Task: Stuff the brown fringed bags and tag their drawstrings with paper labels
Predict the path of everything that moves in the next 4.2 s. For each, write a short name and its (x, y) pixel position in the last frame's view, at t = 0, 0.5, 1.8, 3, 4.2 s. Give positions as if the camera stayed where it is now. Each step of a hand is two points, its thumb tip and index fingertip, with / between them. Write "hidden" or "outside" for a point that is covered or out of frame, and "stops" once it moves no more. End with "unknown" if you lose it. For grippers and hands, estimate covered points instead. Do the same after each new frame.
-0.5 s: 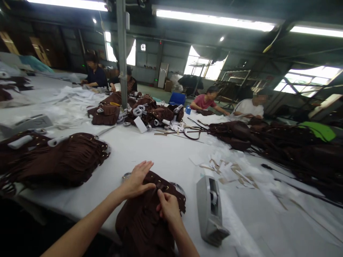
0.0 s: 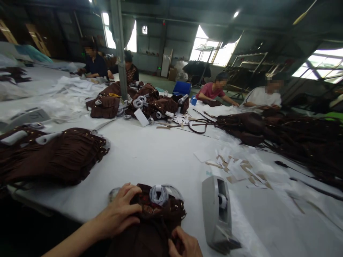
brown fringed drawstring bag: (147, 223) (150, 215) (149, 218) (144, 216) (136, 211)
left hand: (136, 210)/(142, 210) (146, 176)/(143, 178) (146, 195)/(150, 195) (140, 184)/(139, 185) (135, 178)/(134, 181)
right hand: (170, 239)/(171, 243) (174, 178)/(174, 175) (155, 175)/(153, 180) (154, 190)/(162, 201) (144, 207)/(143, 222)

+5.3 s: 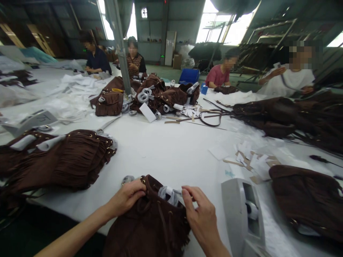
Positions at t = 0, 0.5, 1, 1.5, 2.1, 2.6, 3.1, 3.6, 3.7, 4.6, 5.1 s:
brown fringed drawstring bag: (150, 221) (147, 223) (148, 224) (143, 225) (144, 235) (144, 234) (143, 235) (142, 233) (142, 234) (146, 238) (144, 241)
left hand: (144, 192)/(146, 196) (136, 205)/(138, 211) (137, 205)/(136, 210) (144, 180)/(146, 170) (128, 206)/(144, 200) (140, 203)/(146, 206) (137, 197)/(144, 199) (160, 202)/(166, 207) (162, 213)/(164, 217) (158, 212)/(157, 213) (166, 206)/(159, 213)
right hand: (182, 193)/(178, 193) (167, 204)/(164, 210) (156, 192)/(159, 192) (153, 195)/(154, 195) (154, 203)/(157, 205) (162, 204)/(164, 207) (177, 198)/(174, 196) (171, 247)/(160, 242) (173, 244)/(163, 236) (175, 220)/(173, 225) (168, 221)/(170, 220)

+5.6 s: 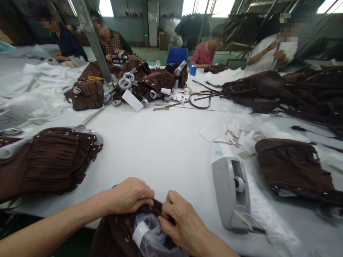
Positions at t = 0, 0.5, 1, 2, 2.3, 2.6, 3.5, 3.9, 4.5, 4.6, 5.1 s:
brown fringed drawstring bag: (134, 230) (133, 229) (134, 237) (133, 230) (131, 233) (131, 231) (133, 227) (130, 232) (135, 228) stops
left hand: (151, 199)/(147, 203) (160, 214)/(168, 215) (160, 225)/(161, 235) (158, 244)/(156, 246) (161, 244)/(158, 245) (155, 234)/(154, 236) (154, 210)/(156, 218) (150, 197)/(152, 192) (155, 221)/(155, 213) (154, 214)/(152, 210) (159, 217)/(146, 223)
right hand: (163, 216)/(166, 223) (171, 213)/(166, 210) (174, 218)/(178, 206) (162, 202)/(156, 186) (157, 198)/(155, 186) (160, 189)/(163, 180) (172, 188)/(165, 186) (167, 211)/(164, 214) (161, 196)/(164, 204) (159, 196)/(162, 204) (166, 181)/(165, 194)

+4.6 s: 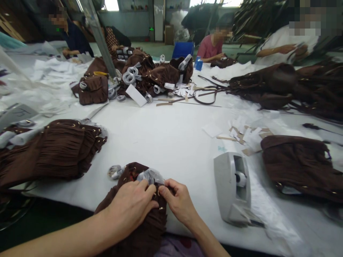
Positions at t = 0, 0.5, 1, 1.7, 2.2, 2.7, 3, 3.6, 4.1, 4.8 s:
brown fringed drawstring bag: (135, 213) (137, 212) (153, 206) (157, 208) (157, 212) (162, 208) (157, 209) (155, 216) (158, 216) (156, 213)
left hand: (154, 202)/(152, 198) (158, 203)/(146, 208) (167, 177)/(170, 183) (163, 205)/(155, 203) (156, 198)/(159, 201) (158, 201)/(147, 212) (157, 187)/(159, 198) (151, 201)/(154, 187) (157, 181)/(164, 194) (151, 189)/(142, 189)
right hand: (159, 186)/(162, 193) (166, 173)/(165, 185) (178, 155)/(177, 162) (170, 220)/(168, 222) (175, 172)/(171, 180) (178, 165)/(179, 175) (192, 165)/(188, 169) (146, 215)/(148, 226) (148, 223)/(151, 236) (178, 183)/(172, 178)

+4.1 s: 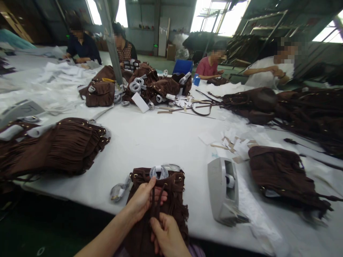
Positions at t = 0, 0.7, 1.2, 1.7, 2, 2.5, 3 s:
brown fringed drawstring bag: (158, 208) (156, 204) (153, 193) (153, 186) (153, 186) (155, 194) (152, 203)
left hand: (159, 176)/(164, 190) (153, 183)/(144, 184) (144, 180)/(133, 178) (137, 179)/(134, 180) (132, 185)/(129, 185) (135, 203)/(149, 170) (144, 196)/(155, 195)
right hand: (148, 215)/(150, 227) (176, 180)/(172, 176) (173, 176)/(181, 183) (177, 177)/(182, 183) (185, 186)/(186, 192) (182, 193)/(176, 192) (194, 184)/(182, 170)

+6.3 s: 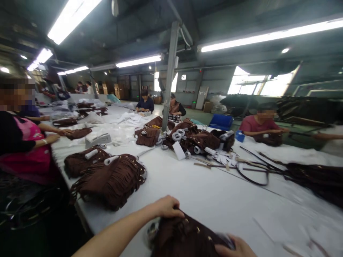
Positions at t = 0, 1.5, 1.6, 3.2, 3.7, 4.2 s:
brown fringed drawstring bag: (188, 238) outside outside hidden outside outside
white paper label: (266, 228) (266, 228) (266, 228) hidden (210, 249) outside
left hand: (185, 217)/(178, 214) outside outside unknown

